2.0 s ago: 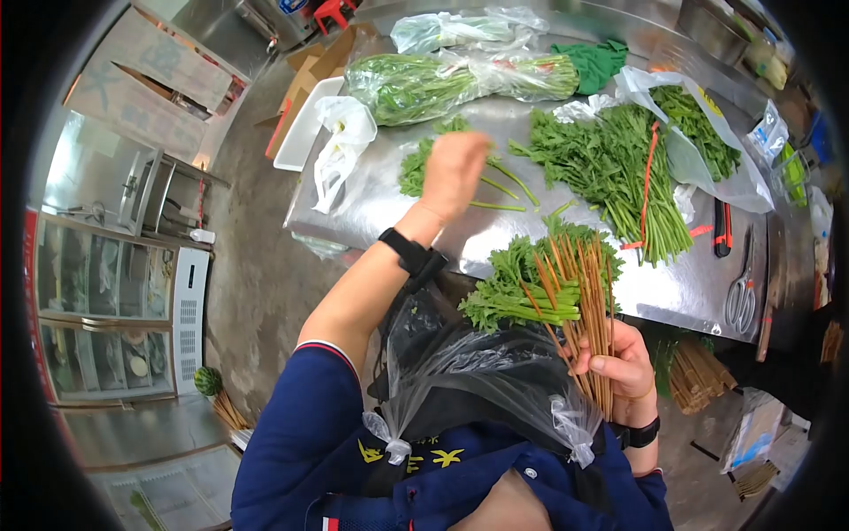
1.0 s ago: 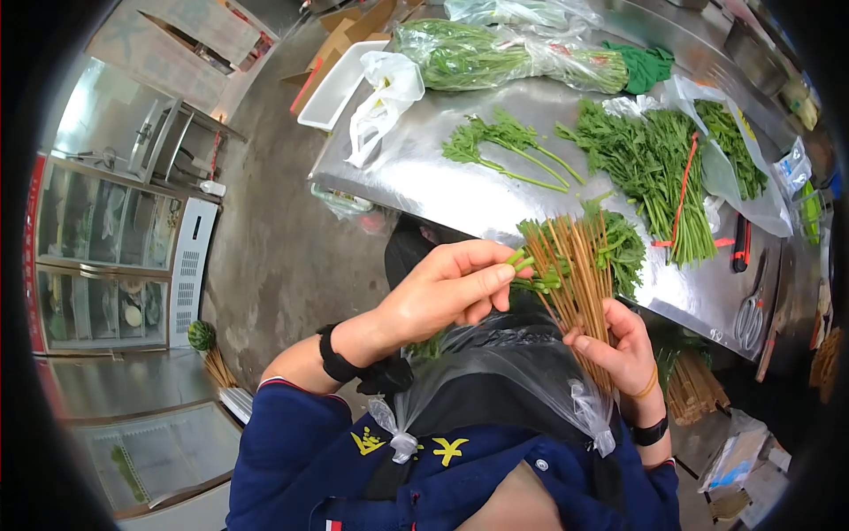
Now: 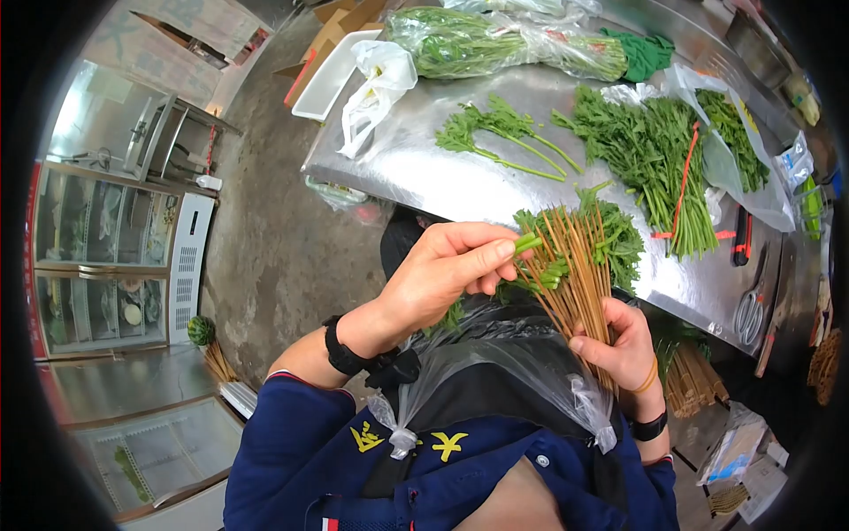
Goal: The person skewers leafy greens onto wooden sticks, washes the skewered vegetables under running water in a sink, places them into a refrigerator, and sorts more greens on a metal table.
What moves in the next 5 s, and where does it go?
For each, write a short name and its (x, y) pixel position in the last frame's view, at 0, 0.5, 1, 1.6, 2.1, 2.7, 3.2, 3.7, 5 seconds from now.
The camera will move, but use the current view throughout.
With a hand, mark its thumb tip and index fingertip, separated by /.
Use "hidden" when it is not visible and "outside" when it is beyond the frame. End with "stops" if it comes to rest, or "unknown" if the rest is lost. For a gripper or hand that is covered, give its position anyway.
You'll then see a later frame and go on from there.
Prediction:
bundle of wooden skewers with leafy greens: (574, 275) (575, 275) (576, 276) (576, 274) (592, 272) (607, 272) (602, 256) (614, 260) (580, 263)
leafy green stalk: (511, 251) (515, 254) (530, 274) (545, 297) hidden hidden hidden hidden hidden
leafy green stalk: (486, 153) (486, 153) (486, 153) (486, 153) (486, 153) (484, 150) (435, 190) (443, 145) (434, 215)
leafy green stalk: (517, 141) (517, 141) (517, 141) (517, 141) (517, 141) (517, 141) (517, 141) (517, 141) (462, 204)
left hand: (506, 240)/(527, 246) (514, 252)/(529, 245) (524, 276)/(535, 272) (542, 305)/(545, 304) (543, 279)/(542, 264) (546, 177)/(546, 168) (418, 90)/(439, 88) (524, 156)/(526, 149) (459, 161)/(482, 163)
right hand: (574, 340)/(581, 329) (575, 340)/(581, 327) (577, 341)/(583, 328) (574, 343)/(579, 328) (615, 339)/(608, 316) (646, 345)/(628, 329) (640, 318)/(628, 296) (646, 330)/(636, 308) (595, 323)/(590, 298)

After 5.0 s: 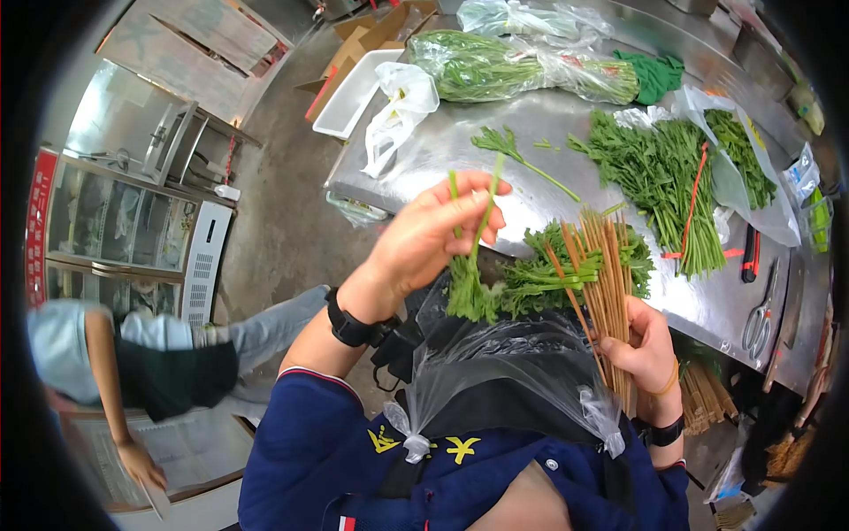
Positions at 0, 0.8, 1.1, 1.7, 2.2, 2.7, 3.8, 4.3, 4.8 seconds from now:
bundle of wooden skewers with leafy greens: (592, 283) (588, 284) (584, 284) (597, 275) (607, 264) (610, 260) (591, 261) stops
leafy green stalk: (458, 236) (484, 247) (486, 263) (527, 283) (535, 263) (543, 263) (502, 235) (507, 251) (507, 250)
leafy green stalk: (483, 226) (512, 269) (526, 272) (555, 263) (563, 243) (565, 233) (536, 238) (540, 256) (533, 287)
left hand: (482, 187)/(503, 189) (525, 238)/(539, 253) (531, 262)/(542, 270) (565, 297)/(571, 287) (580, 265)/(578, 264) (566, 266)/(584, 247) (528, 234)/(543, 238) (539, 253)/(545, 260) (519, 247)/(546, 251)
right hand: (605, 339)/(601, 315) (587, 350)/(590, 334) (581, 351)/(591, 332) (589, 333)/(593, 310) (607, 331)/(603, 305) (610, 320)/(610, 302) (590, 328)/(585, 317) (584, 331)/(581, 318) (590, 325)/(585, 313)

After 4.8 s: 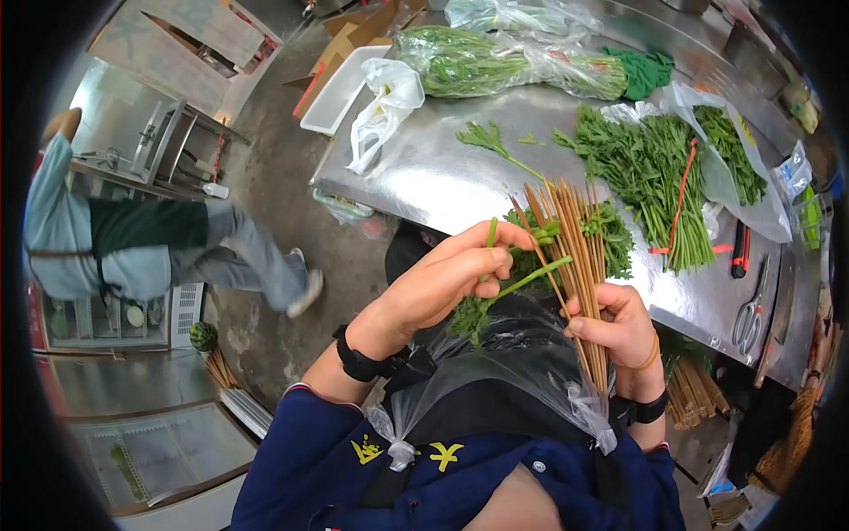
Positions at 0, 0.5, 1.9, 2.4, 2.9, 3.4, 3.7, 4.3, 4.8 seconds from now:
bundle of wooden skewers with leafy greens: (573, 258) (572, 260) (563, 262) (563, 263) (561, 262) (562, 258) (573, 257) (627, 263) (613, 254)
leafy green stalk: (488, 246) (491, 252) (513, 251) (514, 254) (522, 282) (533, 287) (511, 269) hidden hidden
leafy green stalk: (505, 154) (505, 154) (505, 154) (505, 154) (505, 154) (505, 154) (505, 154) (505, 145) (498, 181)
left hand: (500, 242)/(529, 247) (490, 231)/(515, 227) (509, 248)/(520, 246) (509, 245)/(521, 246) (517, 285)/(518, 280) (527, 289)/(526, 282) (501, 240)/(503, 252) (543, 181)/(543, 174) (511, 134)/(523, 137)
right hand: (574, 321)/(569, 309) (571, 325)/(566, 312) (564, 328)/(558, 313) (564, 327)/(559, 313) (565, 327)/(561, 312) (560, 322)/(557, 306) (583, 313)/(573, 285) (647, 349)/(637, 317) (622, 317)/(611, 296)

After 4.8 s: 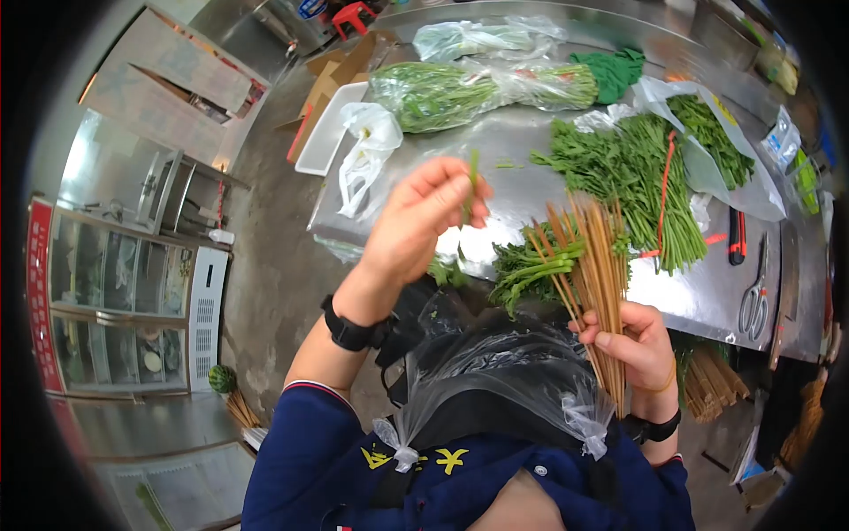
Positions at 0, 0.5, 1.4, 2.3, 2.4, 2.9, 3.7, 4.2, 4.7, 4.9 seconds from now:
bundle of wooden skewers with leafy greens: (586, 272) (545, 284) (546, 285) (552, 285) (554, 286) (560, 282) (623, 280) (570, 276) stops
leafy green stalk: (464, 219) (460, 287) (486, 281) (490, 286) (493, 288) (518, 314) (588, 322) (540, 316) stops
leafy green stalk: hidden hidden hidden hidden hidden hidden (635, 177) (453, 200) (481, 158) (475, 152)
leafy green stalk: hidden hidden hidden hidden hidden hidden (640, 183) (467, 187) (478, 193) (473, 202)
left hand: (464, 176)/(477, 175) (461, 246)/(485, 246) (480, 270)/(493, 270) (490, 276)/(498, 280) (495, 282)/(500, 284) (517, 303)/(517, 303) (641, 168)/(650, 162) (435, 200)/(437, 197) (486, 155)/(479, 153) (483, 157)/(474, 153)
right hand: (600, 333)/(589, 313) (550, 351)/(553, 325) (548, 345)/(553, 330) (549, 346)/(548, 330) (551, 346)/(548, 330) (556, 345)/(555, 329) (627, 355)/(622, 338) (590, 348)/(591, 334) stops

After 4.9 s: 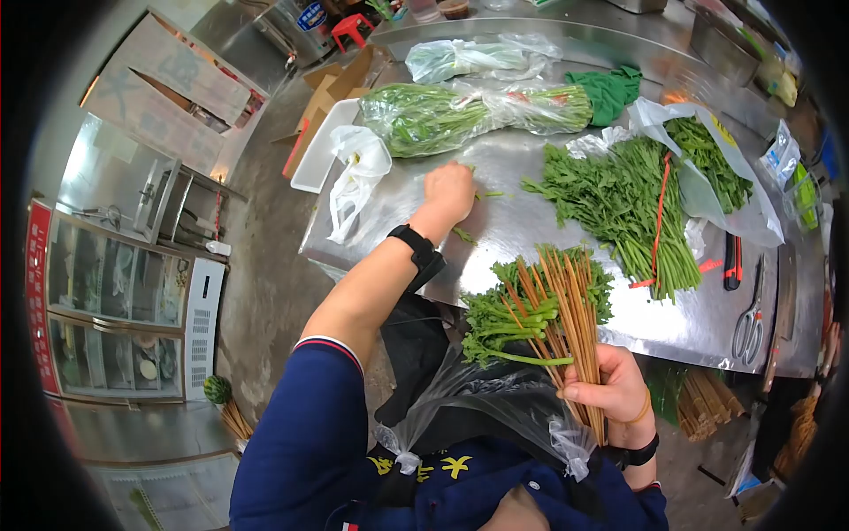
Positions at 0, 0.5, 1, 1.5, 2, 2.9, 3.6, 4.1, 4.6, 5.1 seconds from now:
bundle of wooden skewers with leafy greens: (550, 313) (548, 316) (546, 319) (534, 327) (528, 329) (518, 334) (519, 331) (518, 329) (535, 321) (462, 342)
leafy green stalk: (521, 358) (517, 359) (513, 360) (497, 357) (490, 360) (479, 366) (487, 368) (492, 370) hidden hidden
leafy green stalk: (464, 179) (445, 203) (442, 190) (396, 301) (455, 329) (464, 344) (487, 362) (491, 364) hidden hidden
leafy green stalk: (462, 231) (437, 217) (457, 194) (460, 208) stops
left hand: (473, 185)/(463, 180) (462, 172)/(458, 173) (446, 144)/(456, 144) (417, 237)/(439, 239) (447, 322)/(466, 326) (459, 346)/(468, 340) (480, 376)/(482, 364) (484, 381)/(481, 367) (474, 367)/(467, 350) (449, 359)/(497, 295)

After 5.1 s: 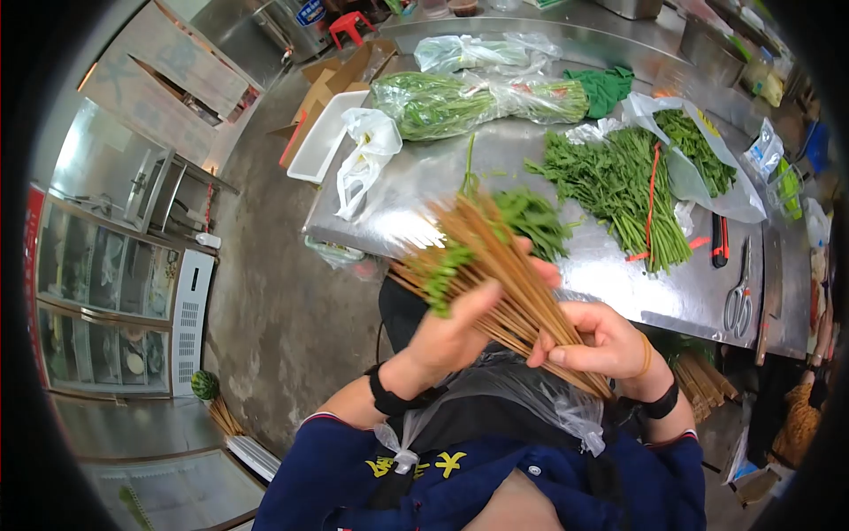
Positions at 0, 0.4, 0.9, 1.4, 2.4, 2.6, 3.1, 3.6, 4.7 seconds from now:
bundle of wooden skewers with leafy greens: (497, 276) (328, 192) (346, 209) (301, 317) (253, 406) (256, 368) (151, 294) (98, 270) (120, 197)
bunch of bare wooden skewers: hidden (387, 179) (484, 46) (544, 222) (550, 175) (550, 175) (550, 175) hidden hidden
left hand: (495, 281)/(526, 235) (381, 202)/(413, 193) (378, 248)/(394, 247) (335, 352)/(341, 318) (269, 429)/(291, 416) (268, 382)/(288, 375) (150, 305)/(157, 302) (96, 279)/(104, 279) (118, 205)/(124, 202)
right hand: (557, 351)/(548, 344) (459, 291)/(444, 292) (463, 60)/(458, 93) (530, 210)/(538, 222) (255, 420)/(272, 425) (254, 380)/(266, 387) (185, 288)/(196, 296) (117, 258)/(124, 269) (120, 199)/(121, 203)

